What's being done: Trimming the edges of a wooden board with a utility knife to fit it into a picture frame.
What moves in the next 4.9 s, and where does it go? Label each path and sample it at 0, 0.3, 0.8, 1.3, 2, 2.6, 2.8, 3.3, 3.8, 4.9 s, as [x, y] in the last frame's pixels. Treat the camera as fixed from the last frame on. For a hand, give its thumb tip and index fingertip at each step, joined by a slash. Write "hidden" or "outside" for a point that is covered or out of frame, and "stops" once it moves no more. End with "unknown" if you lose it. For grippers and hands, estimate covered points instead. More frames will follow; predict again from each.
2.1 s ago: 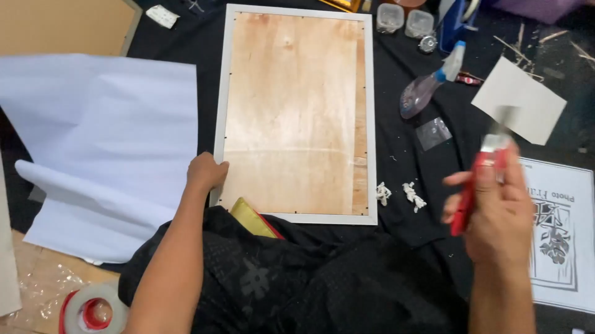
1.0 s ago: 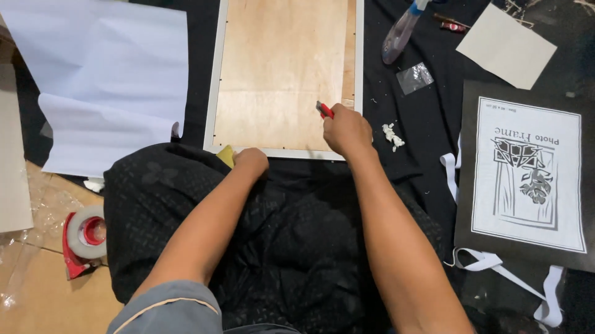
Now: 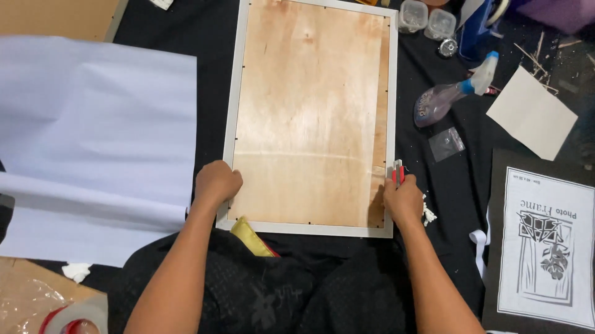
red utility knife: [398, 175] [398, 173] [284, 204] [252, 207] [246, 206] [265, 208] [254, 200] [249, 202] [279, 195] [332, 202]
left hand: [233, 174]/[228, 180] [229, 160]/[222, 154] [231, 188]/[221, 183] [227, 180]/[227, 182] [225, 183]/[227, 182] [225, 196]/[222, 192] [234, 193]/[226, 186] [239, 194]/[230, 185] [231, 179]/[224, 171] [304, 233]/[306, 211]
right hand: [388, 181]/[400, 184] [387, 178]/[400, 179] [281, 213]/[284, 199] [253, 214]/[251, 201] [243, 213]/[248, 203] [267, 211]/[269, 203] [252, 203]/[251, 196] [243, 204]/[247, 202] [276, 195]/[276, 192] [319, 210]/[320, 207]

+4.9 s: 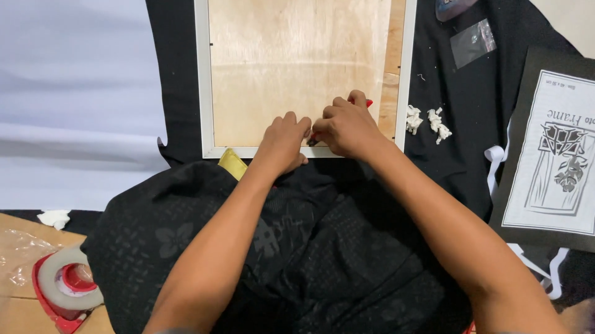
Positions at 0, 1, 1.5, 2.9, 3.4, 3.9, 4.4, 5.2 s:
red utility knife: [333, 125] [420, 132] [412, 125] [508, 107] [346, 152] [349, 149] [356, 144] [341, 152]
left hand: [303, 162]/[304, 137] [304, 158]/[307, 146] [378, 167]/[379, 142] [382, 162]/[385, 143] [398, 123]/[415, 119] [385, 129]/[401, 123] [385, 129]/[398, 124] [384, 135]/[395, 133]
right hand: [318, 136]/[320, 132] [408, 136]/[412, 130] [394, 140]/[394, 133] [549, 87]/[526, 82] [369, 143]/[358, 148] [373, 142]/[362, 147] [378, 135]/[367, 139] [362, 130]/[347, 134]

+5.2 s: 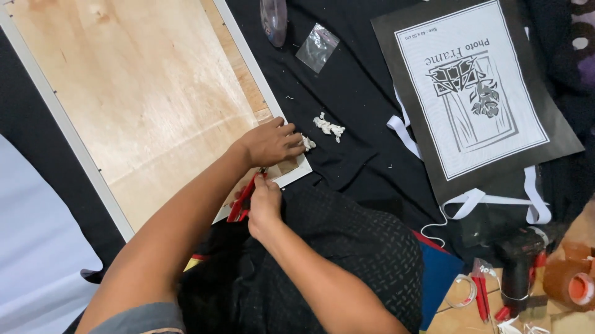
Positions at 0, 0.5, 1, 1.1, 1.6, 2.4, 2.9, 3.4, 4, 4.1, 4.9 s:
red utility knife: [244, 196] [246, 193] [239, 143] [240, 137] [241, 121] [274, 97] [267, 97] [264, 94] [119, 157] stops
left hand: [291, 155]/[300, 148] [301, 151]/[296, 144] [221, 191]/[184, 161] [231, 185]/[187, 149] [240, 194]/[195, 153] [236, 195]/[191, 154] [234, 196]/[191, 155] [212, 178]/[160, 151] [201, 182]/[153, 165] [202, 182]/[154, 164] [197, 182]/[145, 162]
right hand: [251, 169]/[243, 178] [247, 169]/[241, 179] [250, 122]/[248, 129] [250, 116]/[249, 123] [255, 107]/[254, 113] [262, 101]/[280, 95] [269, 103]/[271, 90] [256, 106]/[269, 77] [128, 166]/[113, 152] [130, 166]/[115, 153] [129, 162]/[128, 158]

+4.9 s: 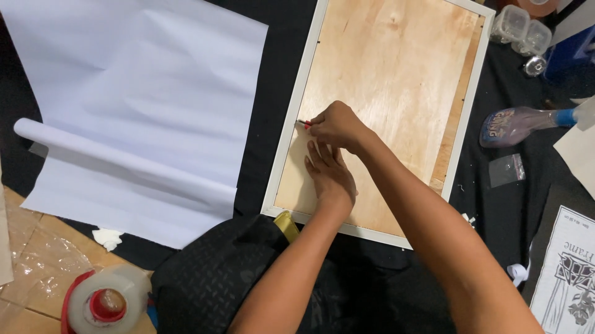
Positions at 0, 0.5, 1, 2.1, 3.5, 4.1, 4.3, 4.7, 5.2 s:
red utility knife: [311, 125] [345, 62] [335, 48] outside outside outside [429, 6] outside outside
left hand: [356, 192]/[332, 144] [329, 137]/[287, 110] [335, 142]/[286, 115] [342, 129]/[287, 106] [332, 149]/[295, 100] [333, 148]/[295, 98] [366, 154]/[346, 84] [361, 165]/[360, 99] [361, 166]/[359, 100]
right hand: [317, 133]/[311, 126] [348, 74]/[344, 57] [338, 53]/[335, 41] outside outside outside [424, 6]/[426, 8] outside/[419, 15] outside

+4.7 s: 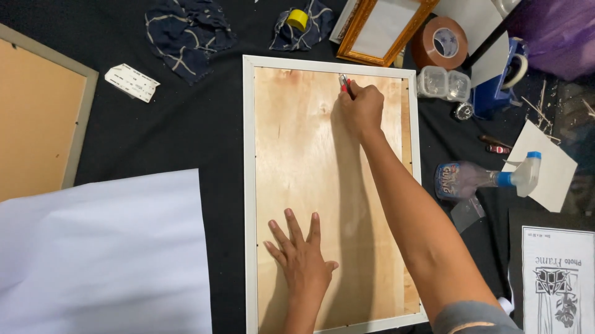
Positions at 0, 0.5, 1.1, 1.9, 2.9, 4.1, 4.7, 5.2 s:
red utility knife: [347, 88] [355, 92] [405, 94] [414, 99] [382, 87] [405, 84] [419, 88] [385, 184]
right hand: [346, 91]/[347, 106] [348, 82]/[350, 90] [402, 99]/[407, 91] [408, 83]/[409, 88] [395, 86]/[393, 89] [403, 90]/[412, 94] [407, 81]/[420, 95] [400, 171]/[392, 177]

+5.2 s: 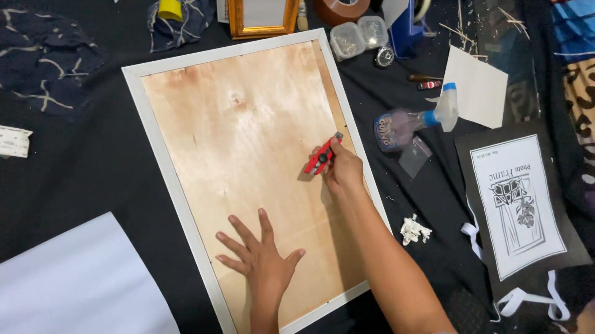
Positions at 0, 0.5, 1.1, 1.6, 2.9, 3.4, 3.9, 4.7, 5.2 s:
red utility knife: [323, 156] [323, 146] [362, 125] [346, 122] [374, 237] [432, 246] [418, 248] [414, 238] [396, 236]
white picture frame with plywood backing: [258, 180] [258, 180] [258, 180] [258, 180] [258, 180] [258, 180] [276, 190] [284, 195] [283, 195]
left hand: [303, 249]/[260, 212] [301, 252]/[258, 215] [303, 250]/[259, 212] [302, 248]/[261, 209] [330, 284]/[299, 244] [296, 272]/[265, 245] [229, 275]/[206, 270] [228, 287]/[203, 280] [238, 284]/[209, 283]
right hand: [333, 139]/[327, 147] [335, 132]/[331, 138] [347, 124]/[356, 129] [343, 126]/[355, 125] [377, 223]/[370, 224] [437, 253]/[429, 242] [410, 258]/[405, 244] [401, 242]/[393, 237] [387, 245]/[387, 239]

